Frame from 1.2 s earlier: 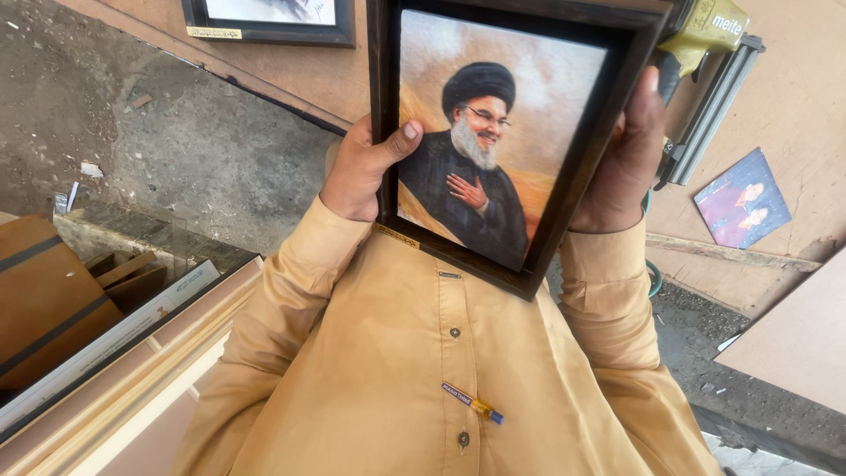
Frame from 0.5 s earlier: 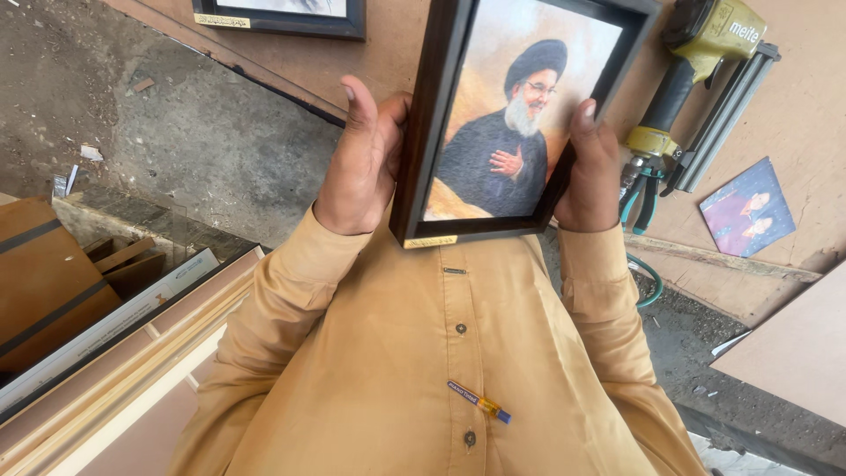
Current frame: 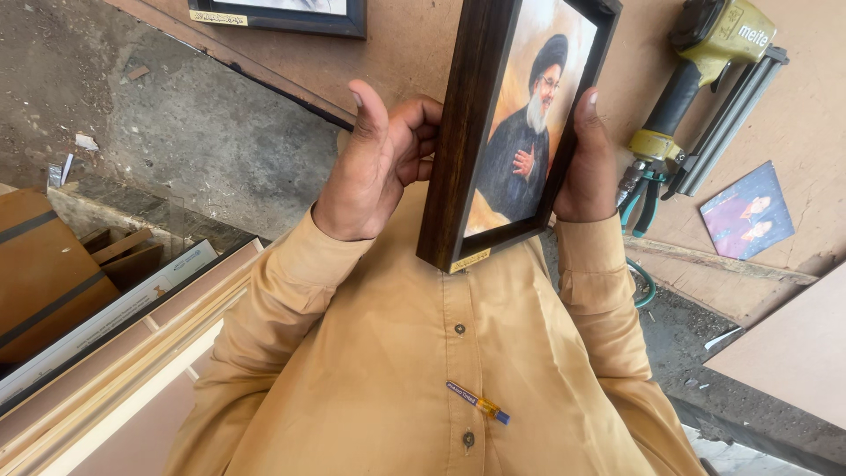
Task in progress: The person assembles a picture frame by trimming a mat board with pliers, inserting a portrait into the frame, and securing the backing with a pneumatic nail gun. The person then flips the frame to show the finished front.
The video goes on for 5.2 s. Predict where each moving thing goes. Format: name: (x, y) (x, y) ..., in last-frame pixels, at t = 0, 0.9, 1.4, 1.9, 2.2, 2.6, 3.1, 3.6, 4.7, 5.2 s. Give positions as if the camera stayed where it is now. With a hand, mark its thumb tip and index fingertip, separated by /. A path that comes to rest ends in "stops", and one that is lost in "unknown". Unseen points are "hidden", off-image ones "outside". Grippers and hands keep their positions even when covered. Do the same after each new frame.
dark-framed portrait with orange background: (525, 119) (509, 55) (502, 35) (502, 35) (502, 35) (502, 35) (502, 35) (513, 29) outside outside
left hand: (346, 97)/(459, 134) (442, 71)/(434, 30) (446, 168)/(448, 163) (420, 276)/(453, 234) (393, 292)/(395, 255) outside (154, 420)/(219, 401) (443, 80)/(412, 32) outside outside
right hand: (597, 94)/(546, 76) (571, 45)/(568, 26) (563, 104)/(573, 82) (498, 172)/(495, 153) (470, 187)/(467, 164) (459, 157)/(457, 138) (518, 122)/(543, 93) (568, 60)/(578, 64) outside outside

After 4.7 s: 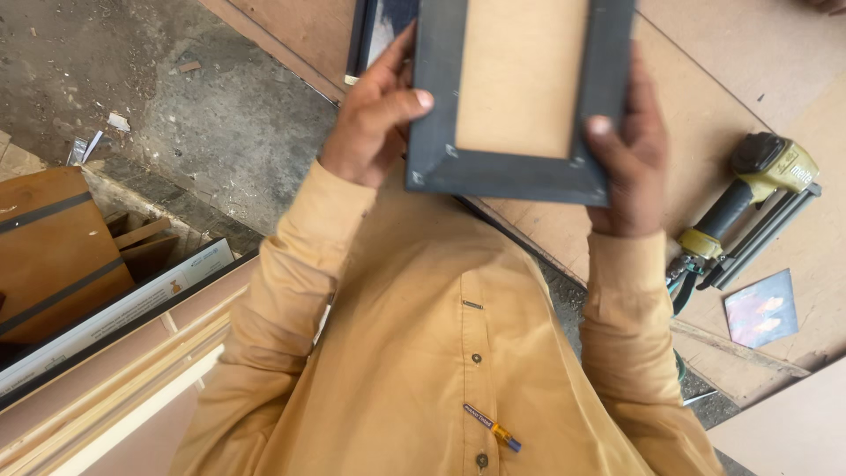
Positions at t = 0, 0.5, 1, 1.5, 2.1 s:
dark-framed portrait with orange background: (521, 73) (457, 39) (460, 40) (464, 50) (471, 130)
left hand: (422, 104)/(422, 15) (413, 4)/outside (420, 10)/outside (426, 13)/outside (430, 157)/(366, 79)
right hand: (593, 131)/(640, 46) (483, 79)/(557, 22) (480, 75)/(550, 21) (492, 78)/(552, 22) (505, 183)/(545, 99)

